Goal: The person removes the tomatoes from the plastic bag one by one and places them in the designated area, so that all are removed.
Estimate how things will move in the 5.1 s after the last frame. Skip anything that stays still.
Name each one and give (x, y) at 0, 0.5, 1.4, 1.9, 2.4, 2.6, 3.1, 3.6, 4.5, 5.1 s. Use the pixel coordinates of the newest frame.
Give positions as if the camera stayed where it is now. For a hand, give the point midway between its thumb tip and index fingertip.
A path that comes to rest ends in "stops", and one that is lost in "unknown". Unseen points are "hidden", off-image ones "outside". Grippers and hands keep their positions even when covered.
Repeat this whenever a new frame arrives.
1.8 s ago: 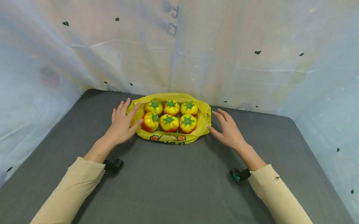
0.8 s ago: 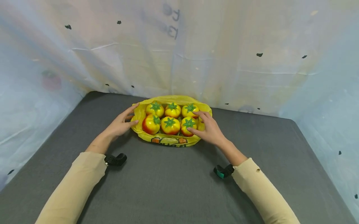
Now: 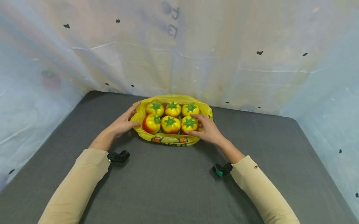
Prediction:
yellow-red tomato: (190, 125) (195, 116) (219, 106) (224, 113) stops
right hand: (187, 124) (193, 116) (218, 103) (224, 110) (224, 113) (224, 112) (221, 102) (204, 99) (188, 109) (190, 107)

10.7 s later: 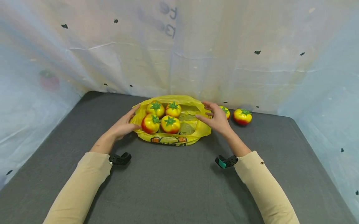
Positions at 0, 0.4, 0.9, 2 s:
right hand: (197, 109) (186, 116) (177, 121) (170, 124)

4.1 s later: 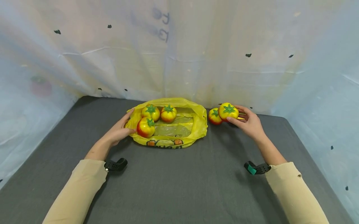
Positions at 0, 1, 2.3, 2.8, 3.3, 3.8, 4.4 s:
yellow-red tomato: (228, 112) (253, 110) (257, 121) stops
right hand: (229, 112) (255, 108) (260, 120) (261, 118) (258, 112) (247, 110) (227, 109)

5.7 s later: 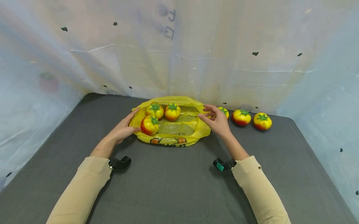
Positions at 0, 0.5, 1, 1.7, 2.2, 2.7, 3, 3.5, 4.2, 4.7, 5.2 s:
yellow-red tomato: (172, 112) (172, 112) (172, 112) (172, 112) (172, 112) (173, 115) (176, 119) (190, 119) (207, 122) (218, 126) (221, 130)
right hand: (199, 111) (189, 114) (182, 114) (173, 110) (170, 110) (171, 113) (175, 117) (188, 118) (206, 121) (217, 125) (220, 129)

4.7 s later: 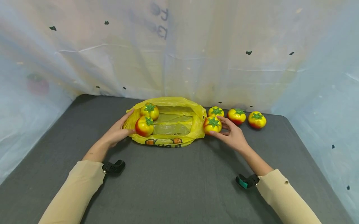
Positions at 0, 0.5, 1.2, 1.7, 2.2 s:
right hand: (212, 125) (216, 128) (219, 126) (215, 116) (199, 110)

